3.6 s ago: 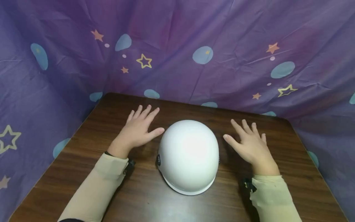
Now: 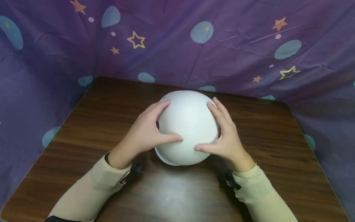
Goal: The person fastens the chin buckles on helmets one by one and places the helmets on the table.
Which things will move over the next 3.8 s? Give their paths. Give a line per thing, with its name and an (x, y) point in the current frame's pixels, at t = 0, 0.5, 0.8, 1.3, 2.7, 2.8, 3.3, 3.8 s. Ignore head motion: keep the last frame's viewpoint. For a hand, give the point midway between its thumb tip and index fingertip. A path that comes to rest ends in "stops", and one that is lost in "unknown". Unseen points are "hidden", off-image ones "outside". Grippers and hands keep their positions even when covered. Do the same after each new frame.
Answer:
white helmet with chin strap: (187, 128) (191, 128) (192, 128) (197, 132) (194, 130) (195, 130) (200, 129) hidden
left hand: (181, 119) (189, 124) (194, 130) (197, 131) (176, 127) (176, 126) (181, 122) unknown
right hand: (207, 124) (208, 125) (208, 127) (210, 124) (213, 123) (213, 123) (218, 125) unknown

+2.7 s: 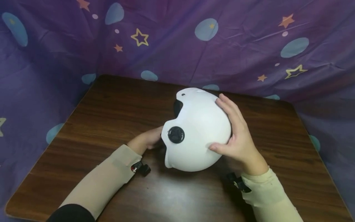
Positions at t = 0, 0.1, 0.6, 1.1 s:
left hand: (179, 126) (179, 125) (184, 121) unknown

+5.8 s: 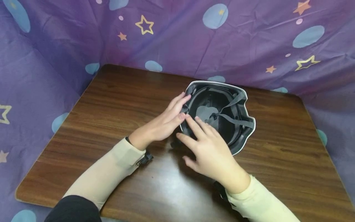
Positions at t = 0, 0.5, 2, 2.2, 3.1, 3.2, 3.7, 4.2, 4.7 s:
left hand: (193, 103) (191, 102) (170, 92) (172, 93) (195, 117) (196, 117) (200, 117) stops
right hand: (187, 144) (192, 142) (231, 106) (229, 105) (222, 106) (221, 107) (213, 114) (209, 117) (207, 118)

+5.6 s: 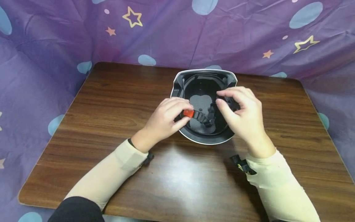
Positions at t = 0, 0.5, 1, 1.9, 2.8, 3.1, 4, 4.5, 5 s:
white helmet with chin strap: (205, 107) (208, 110) (204, 108) (203, 108) (197, 106) (197, 106) (199, 111) (204, 108) (212, 106)
left hand: (197, 112) (195, 106) (184, 100) (182, 100) (178, 101) (179, 101) (184, 104) (183, 105) (191, 111)
right hand: (222, 97) (227, 92) (220, 96) (221, 96) (215, 101) (219, 94) (197, 112) (210, 110) (218, 110)

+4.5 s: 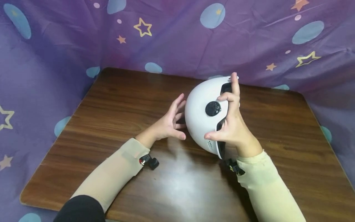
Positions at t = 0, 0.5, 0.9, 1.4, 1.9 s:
white helmet with chin strap: (211, 115) (218, 114) (217, 115) (217, 112) hidden
left hand: (189, 112) (196, 117) (201, 118) (191, 105) unknown
right hand: (217, 117) (224, 117) (216, 121) (227, 124) unknown

